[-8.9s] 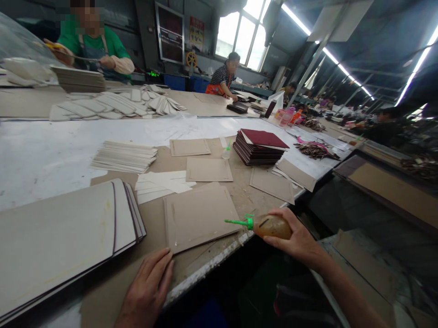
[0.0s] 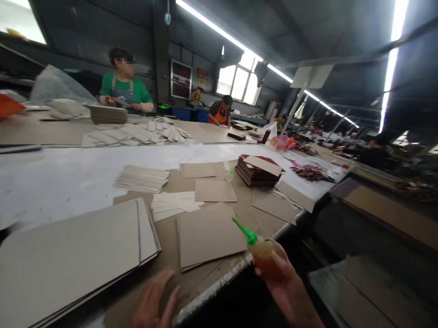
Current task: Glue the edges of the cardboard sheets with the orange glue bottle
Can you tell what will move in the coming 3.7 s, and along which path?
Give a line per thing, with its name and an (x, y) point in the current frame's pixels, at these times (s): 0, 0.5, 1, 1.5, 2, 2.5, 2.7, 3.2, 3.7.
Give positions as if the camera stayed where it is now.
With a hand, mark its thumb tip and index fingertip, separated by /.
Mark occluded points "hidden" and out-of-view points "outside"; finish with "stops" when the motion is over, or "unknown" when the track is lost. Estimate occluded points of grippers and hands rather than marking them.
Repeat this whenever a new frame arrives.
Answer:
orange glue bottle with green nozzle: (264, 254) (223, 224) (210, 212) (206, 212) (210, 225) (208, 218) (206, 222) (215, 246) (225, 254)
left hand: (174, 292)/(178, 276) (180, 283)/(187, 264) (180, 285)/(185, 266) stops
right hand: (274, 251)/(268, 242) (217, 229)/(226, 214) (206, 217)/(211, 205) (203, 217)/(204, 206) (209, 231)/(207, 220) (205, 224)/(204, 215) (204, 227)/(200, 219) (214, 255)/(206, 245) (224, 262)/(219, 249)

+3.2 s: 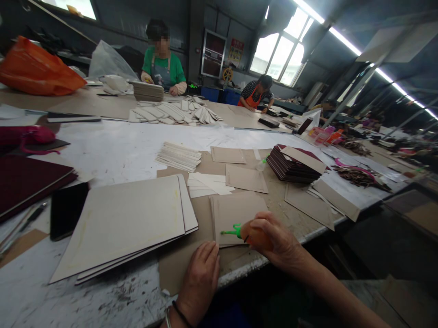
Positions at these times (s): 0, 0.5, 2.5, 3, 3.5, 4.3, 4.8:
orange glue bottle with green nozzle: (255, 235) (266, 246) (310, 229) (322, 250) (304, 223) (287, 251) (301, 254)
right hand: (253, 243)/(248, 232) (263, 252)/(261, 240) (304, 235)/(305, 223) (315, 255)/(317, 241) (297, 226)/(302, 216) (280, 258)/(284, 242) (292, 259)/(296, 244)

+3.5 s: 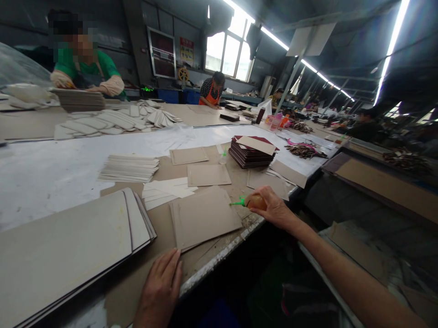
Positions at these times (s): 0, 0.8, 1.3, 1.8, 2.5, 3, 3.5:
orange glue bottle with green nozzle: (255, 202) (239, 233) (251, 231) (260, 225) (204, 197) (211, 216) (254, 213)
right hand: (251, 207)/(252, 197) (234, 241)/(235, 225) (245, 239)/(246, 224) (254, 230)/(260, 217) (201, 203)/(202, 191) (208, 224)/(207, 210) (248, 217)/(255, 205)

